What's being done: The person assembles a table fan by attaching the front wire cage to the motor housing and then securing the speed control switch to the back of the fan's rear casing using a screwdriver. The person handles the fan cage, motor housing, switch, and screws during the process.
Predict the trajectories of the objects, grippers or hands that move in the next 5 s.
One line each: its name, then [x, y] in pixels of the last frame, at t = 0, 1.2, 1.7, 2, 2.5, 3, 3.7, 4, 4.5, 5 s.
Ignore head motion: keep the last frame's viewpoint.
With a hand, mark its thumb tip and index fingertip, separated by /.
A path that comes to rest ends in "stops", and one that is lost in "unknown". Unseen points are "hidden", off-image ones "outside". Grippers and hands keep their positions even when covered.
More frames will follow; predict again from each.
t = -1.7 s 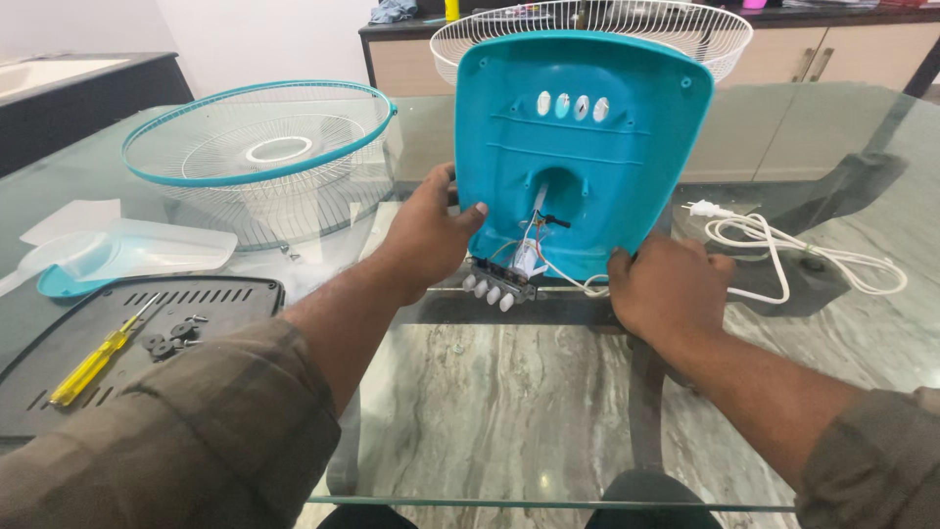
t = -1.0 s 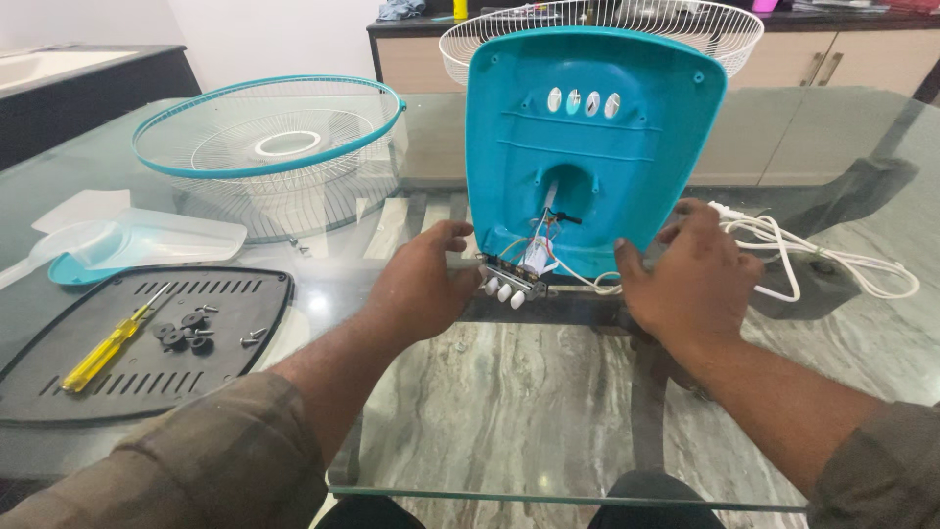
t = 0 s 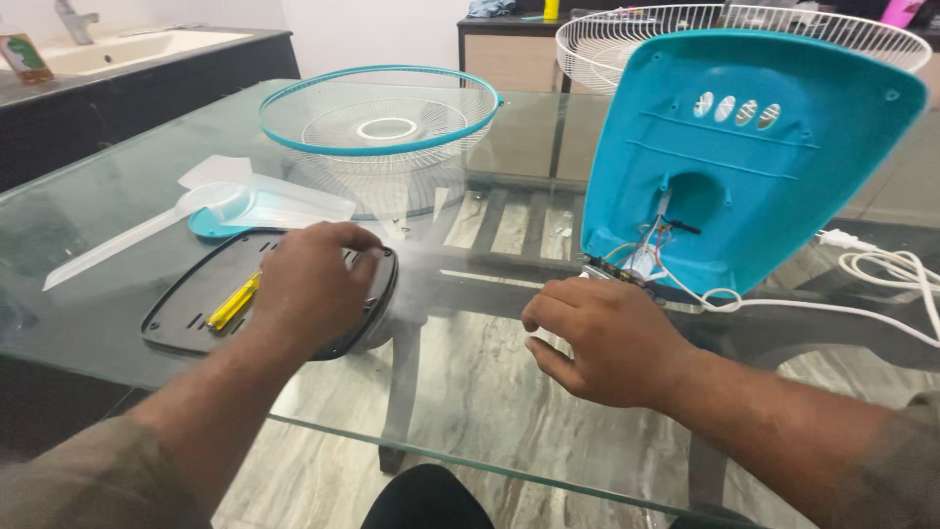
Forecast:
black push-button speed switch: [605, 272] [605, 272] [605, 272] [605, 272] [605, 272] [605, 272] [620, 285] [640, 280] [658, 276] [652, 269]
left hand: [376, 257]/[373, 250] [455, 228]/[415, 200] [503, 271]/[460, 240] [495, 307]/[476, 250] [508, 307]/[488, 264] [500, 302]/[488, 293] [489, 305]/[480, 293] [538, 302]/[524, 275] [635, 298]/[615, 261] [627, 287]/[617, 237]
right hand: [535, 346]/[539, 332] [500, 291]/[520, 294] [502, 284]/[518, 288] [504, 287]/[525, 291] [524, 323]/[541, 318] [672, 295]/[684, 305] [658, 290]/[659, 291] [692, 273]/[684, 276] [701, 277]/[691, 276] [657, 302]/[678, 267]

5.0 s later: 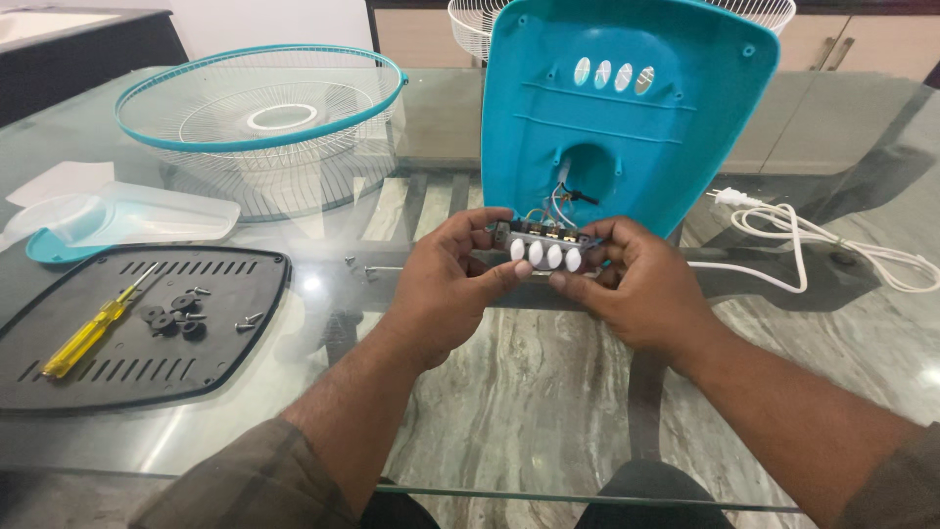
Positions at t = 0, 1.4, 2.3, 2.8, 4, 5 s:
teal table fan body: [620, 118] [620, 118] [601, 140] [597, 137] [601, 137] [608, 138]
black push-button speed switch: [545, 247] [607, 105] [608, 97] stops
left hand: [524, 268]/[512, 215] [573, 124]/[560, 112] [565, 108]/[504, 47] [556, 93]/[522, 77] [552, 113]/[508, 73] [549, 96]/[533, 83]
right hand: [558, 278]/[577, 240] [654, 109]/[634, 136] [651, 110]/[630, 111] [676, 131]/[800, 78] [665, 122]/[685, 109] [659, 127]/[679, 108]

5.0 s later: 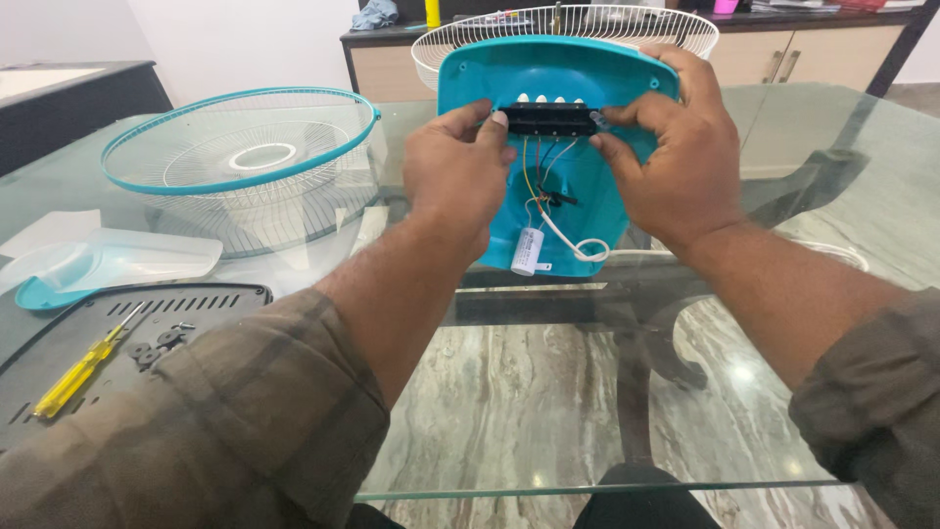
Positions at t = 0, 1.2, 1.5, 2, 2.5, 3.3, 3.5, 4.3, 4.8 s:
black push-button speed switch: [548, 119] [540, 121] [541, 118] [548, 111] [547, 110] [546, 112] [546, 110] [556, 109] [568, 110]
left hand: [502, 124]/[489, 113] [493, 129]/[489, 119] [493, 122]/[489, 117] [496, 104]/[493, 103] [498, 109]/[497, 105] [494, 116]/[495, 110] [497, 109]/[494, 103] [495, 113]/[417, 93] [514, 107]/[502, 104]
right hand: [601, 147]/[616, 129] [596, 128]/[580, 138] [596, 126]/[580, 134] [599, 116]/[585, 127] [601, 122]/[587, 131] [596, 127]/[584, 131] [596, 121]/[583, 129] [607, 122]/[623, 157] [620, 116]/[640, 104]

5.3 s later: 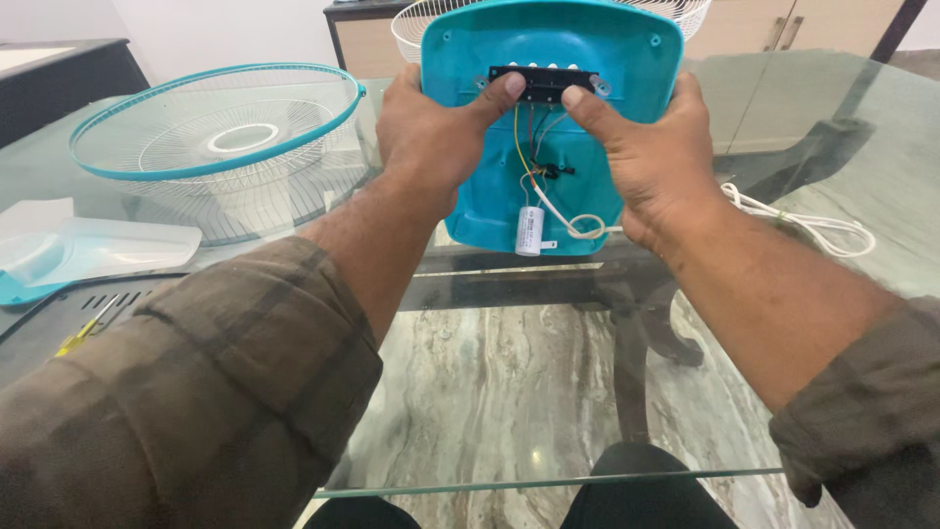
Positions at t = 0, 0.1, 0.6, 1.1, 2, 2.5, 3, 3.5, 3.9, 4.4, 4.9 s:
small metal screw: hidden hidden hidden hidden hidden hidden hidden [465, 287] [468, 282] [569, 178] [597, 106]
left hand: [521, 85]/[472, 83] [523, 85]/[468, 82] [521, 82]/[469, 69] [507, 121]/[433, 89] [359, 293]/[335, 251] [343, 304]/[336, 285] [359, 297]/[371, 280] [459, 276]/[452, 252] [462, 273]/[464, 251] [431, 173]/[427, 169] [457, 143]/outside
right hand: [571, 97]/[621, 73] [576, 97]/[622, 76] [578, 99]/[625, 83] [570, 119]/[638, 96] [452, 330]/[467, 319] [449, 332]/[460, 319] [443, 324]/[455, 302] [462, 299]/[467, 280] [465, 289]/[475, 286] [570, 192]/[577, 180] [593, 117]/[598, 111]

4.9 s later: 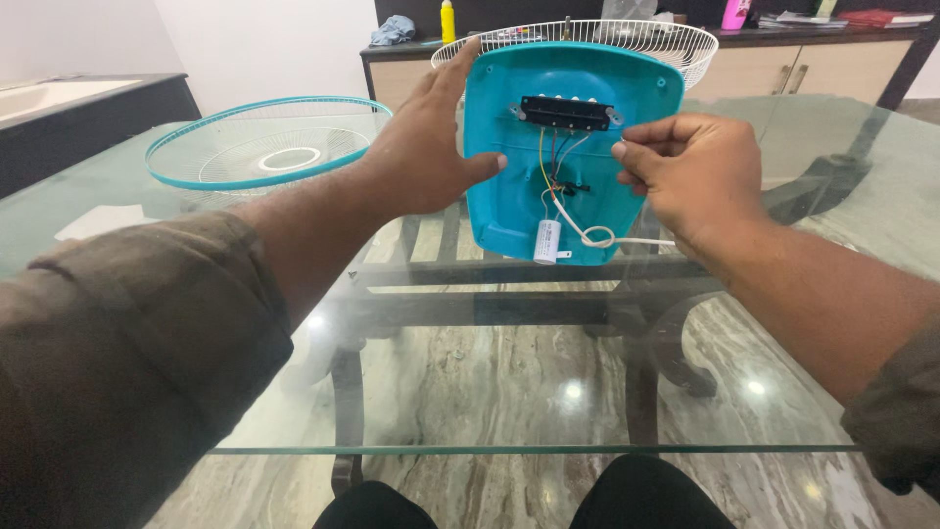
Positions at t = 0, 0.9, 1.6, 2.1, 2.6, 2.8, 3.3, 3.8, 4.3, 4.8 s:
yellow screwdriver: [129, 339] [129, 339] [129, 339] [129, 339] [129, 339] [129, 339] [129, 339] [128, 331] [128, 323] [389, 255]
small metal screw: [621, 138] [615, 117] [620, 114] [625, 117] [623, 117] [622, 118] [608, 124] stops
left hand: [496, 165]/[468, 40] [510, 181]/[475, 47] [527, 153]/[521, 96] [579, 209]/[574, 171] [569, 199]/[562, 167] [564, 208]/[557, 178] [491, 274]/[491, 253] [231, 280]/[222, 274] [146, 327]/[135, 316] [392, 269]/[395, 254]
right hand: [618, 147]/[622, 142] [614, 128]/[616, 124] [626, 119]/[625, 133] [636, 120]/[621, 125] [634, 119]/[621, 126] [637, 116]/[619, 129] [540, 197]/[530, 220] [439, 264]/[440, 277] [353, 271]/[358, 284] [420, 228]/[411, 256]

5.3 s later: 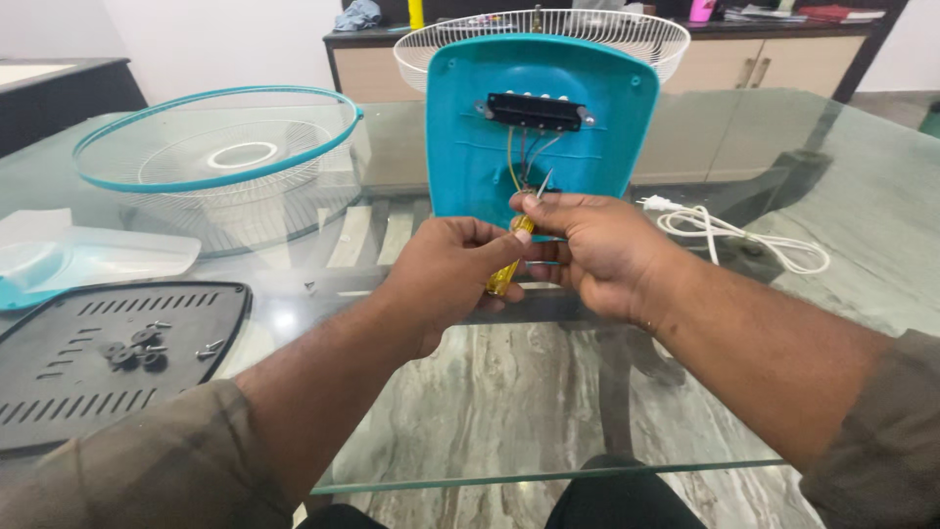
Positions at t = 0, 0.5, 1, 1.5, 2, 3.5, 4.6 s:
yellow screwdriver: [514, 247] [590, 204] [591, 185] [595, 180] [598, 169] [587, 158] [588, 168]
left hand: [528, 231]/[522, 250] [584, 192]/[587, 212] [586, 173]/[587, 200] [596, 166]/[584, 187] [598, 158]/[601, 177] [573, 129]/[611, 165] [587, 148]/[609, 169]
right hand: [535, 199]/[515, 205] [598, 147]/[566, 155] [596, 138]/[565, 149] [589, 126]/[584, 145] [594, 119]/[580, 143] [583, 116]/[566, 143] [605, 116]/[585, 145]

